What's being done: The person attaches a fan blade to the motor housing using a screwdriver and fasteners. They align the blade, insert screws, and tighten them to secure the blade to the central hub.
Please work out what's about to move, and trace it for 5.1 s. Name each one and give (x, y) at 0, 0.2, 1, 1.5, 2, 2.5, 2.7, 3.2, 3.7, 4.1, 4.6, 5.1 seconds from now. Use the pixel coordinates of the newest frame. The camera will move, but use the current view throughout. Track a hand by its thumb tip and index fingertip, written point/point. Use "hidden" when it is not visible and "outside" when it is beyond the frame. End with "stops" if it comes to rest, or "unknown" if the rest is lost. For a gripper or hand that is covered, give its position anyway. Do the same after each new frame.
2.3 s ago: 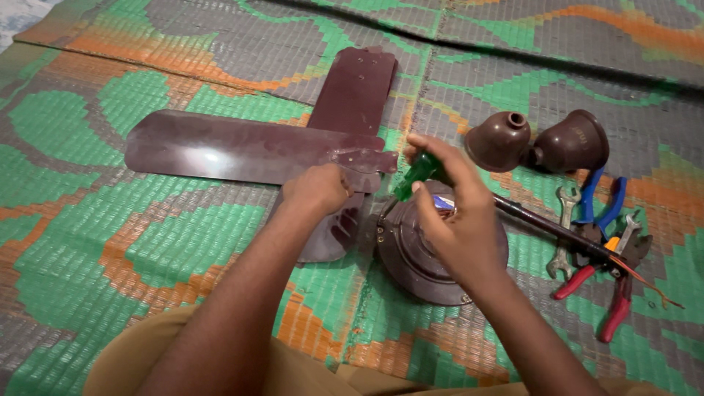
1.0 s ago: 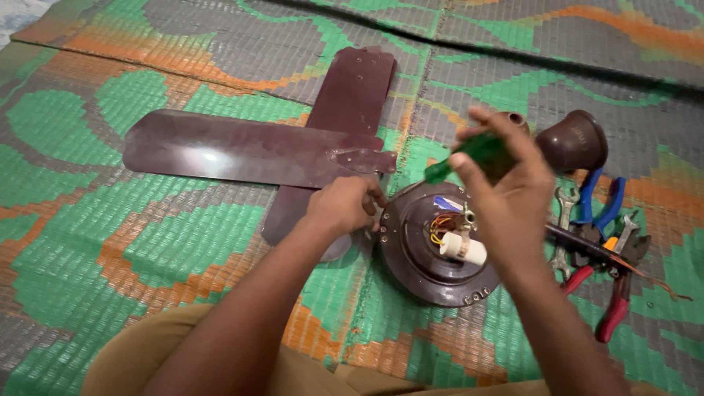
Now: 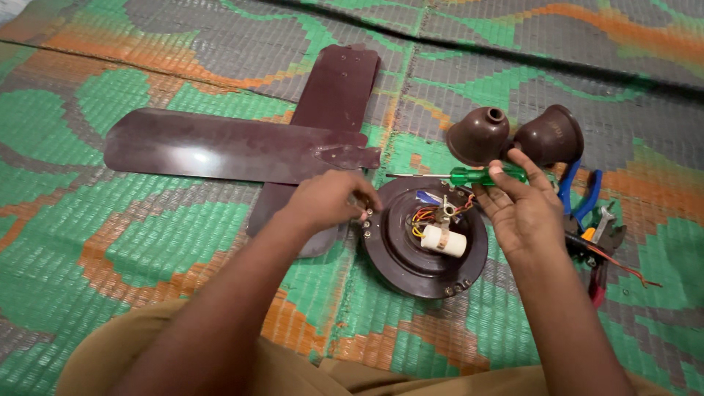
green-handled screwdriver: (462, 177) (462, 178) (461, 177) (461, 177) (454, 187) (459, 206) (459, 206) (460, 205) (461, 207) (462, 207) (469, 205) (451, 192)
small metal screw: (366, 221) (367, 222) hidden hidden hidden hidden hidden (362, 287) stops
left hand: (365, 220)/(376, 207) (367, 219)/(373, 207) (379, 211)/(364, 200) (375, 192)/(374, 185) (347, 225)/(347, 222) (357, 286)/(350, 269) (361, 280)/(358, 268) (357, 254)/(355, 242) (354, 254)/(355, 242) (354, 272)/(352, 246) (315, 200)/(298, 193) (349, 222)/(349, 215)
right hand: (498, 173)/(512, 152) (498, 174)/(511, 154) (497, 175)/(510, 154) (496, 174)/(510, 153) (500, 169)/(495, 152) (495, 169)/(492, 157) (496, 169)/(493, 157) (493, 168)/(490, 157) (494, 170)/(493, 158) (495, 172)/(494, 159) (503, 173)/(500, 162) (486, 159)/(494, 145)

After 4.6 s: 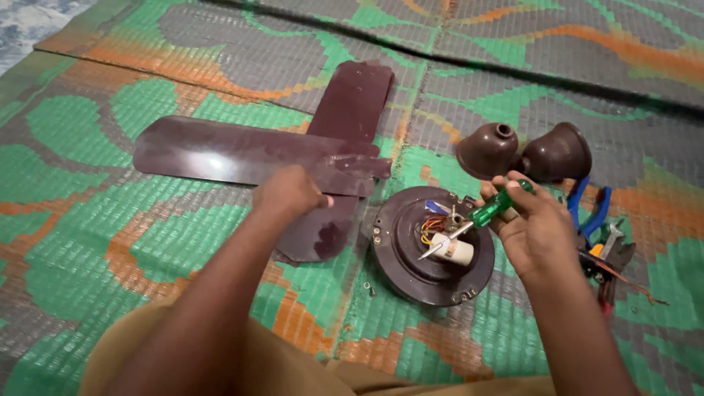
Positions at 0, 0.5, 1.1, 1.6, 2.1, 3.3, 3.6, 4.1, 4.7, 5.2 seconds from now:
green-handled screwdriver: (481, 217) (463, 202) (420, 204) (413, 207) (399, 210) (401, 204) (404, 208) (410, 204) stops
left hand: (329, 207)/(313, 199) (361, 230)/(362, 223) (368, 237)/(369, 232) (367, 234)/(373, 231) (370, 233)/(370, 231) (374, 234)/(371, 232) (373, 236)/(368, 232) (373, 237)/(374, 234) stops
right hand: (515, 186)/(513, 175) (498, 171)/(506, 158) (432, 187)/(450, 161) (419, 194)/(436, 167) (396, 203)/(409, 163) (398, 200)/(413, 155) (406, 198)/(415, 153) (412, 193)/(420, 161) (427, 194)/(433, 146) (417, 197)/(425, 138)

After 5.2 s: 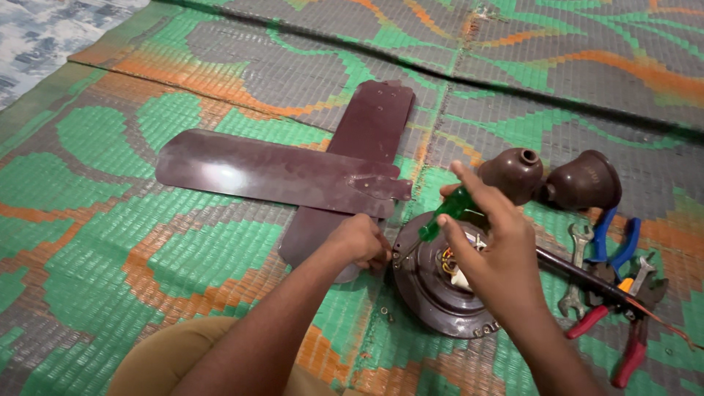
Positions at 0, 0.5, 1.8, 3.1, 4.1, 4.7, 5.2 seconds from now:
green-handled screwdriver: (431, 229) (428, 231) (428, 230) (431, 233) (437, 230) (490, 194) (537, 187)
left hand: (386, 257)/(388, 253) (390, 258)/(389, 251) (392, 258)/(387, 254) (394, 259)/(387, 254) (387, 272)/(386, 256) (387, 258)/(396, 256) (386, 267)/(395, 248)
right hand: (440, 221)/(451, 162) (431, 223)/(434, 179) (433, 218)/(445, 182) (432, 219)/(437, 180) (454, 226)/(465, 164) (521, 190)/(562, 132) (576, 182)/(630, 128)

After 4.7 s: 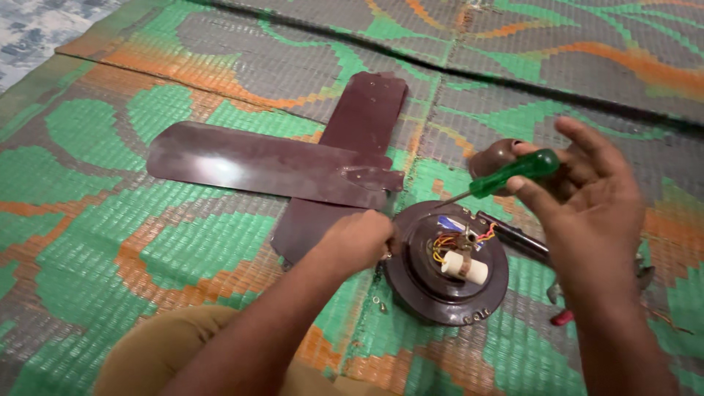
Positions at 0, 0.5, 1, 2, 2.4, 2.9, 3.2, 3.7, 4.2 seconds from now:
green-handled screwdriver: (486, 186) (533, 180) (526, 181) (518, 184) (518, 184) (517, 185) stops
left hand: (383, 251)/(392, 249) (382, 260)/(391, 242) (393, 252)/(386, 238) (392, 252)/(379, 239) (381, 249)/(391, 246) (387, 255)/(394, 243) (393, 252)/(377, 239) (361, 219)/(357, 216) (389, 253)/(368, 250)
right hand: (517, 183)/(558, 123) (572, 174)/(626, 120) (564, 175)/(615, 121) (556, 179)/(603, 125) (554, 177)/(603, 123) (554, 179)/(601, 126) (554, 179)/(602, 125) (551, 178)/(598, 127) (550, 181)/(595, 132)

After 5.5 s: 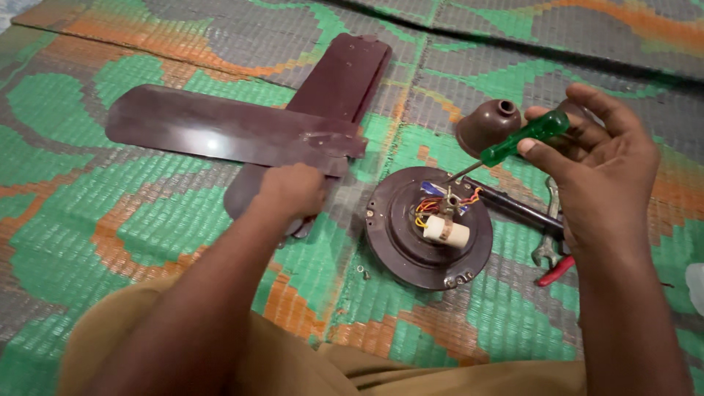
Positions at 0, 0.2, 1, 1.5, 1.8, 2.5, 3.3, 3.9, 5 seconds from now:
green-handled screwdriver: (497, 154) (497, 155) (491, 156) (490, 158) (491, 157) (488, 156) (485, 159) (486, 150) (483, 153)
maroon fan blade: (234, 130) (228, 131) (228, 128) (228, 128) (228, 128) (228, 128) (228, 128) (228, 128) (236, 149)
left hand: (315, 198)/(312, 192) (307, 203)/(303, 194) (330, 215)/(328, 207) (331, 212)/(330, 211) (331, 210)/(327, 211) (345, 247)/(339, 232) (336, 244)/(336, 227) (332, 210)/(333, 205) (335, 194)/(328, 173)
right hand: (528, 147)/(572, 91) (526, 145)/(571, 89) (520, 146)/(560, 93) (519, 149)/(556, 95) (519, 147)/(557, 94) (516, 149)/(554, 96) (514, 151)/(549, 99) (517, 146)/(554, 97) (511, 151)/(541, 110)

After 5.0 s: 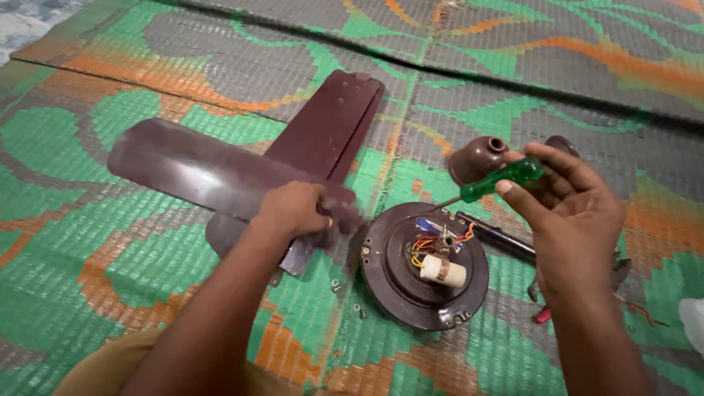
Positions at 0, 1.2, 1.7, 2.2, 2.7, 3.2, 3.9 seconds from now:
green-handled screwdriver: (477, 189) (496, 185) (499, 184) (507, 174) (529, 168) (503, 206) (477, 207)
maroon fan blade: (229, 178) (230, 182) (237, 184) (237, 204) stops
left hand: (329, 223)/(322, 201) (310, 265)/(336, 185) (327, 254)/(351, 166) (336, 262)/(353, 177) (336, 259)/(354, 177) (339, 267)/(362, 178) (333, 266)/(359, 181)
right hand: (505, 188)/(533, 150) (528, 175)/(556, 140) (533, 172)/(564, 136) (556, 174)/(580, 155) (572, 183)/(573, 180) (540, 218)/(538, 210) (496, 219)/(510, 203)

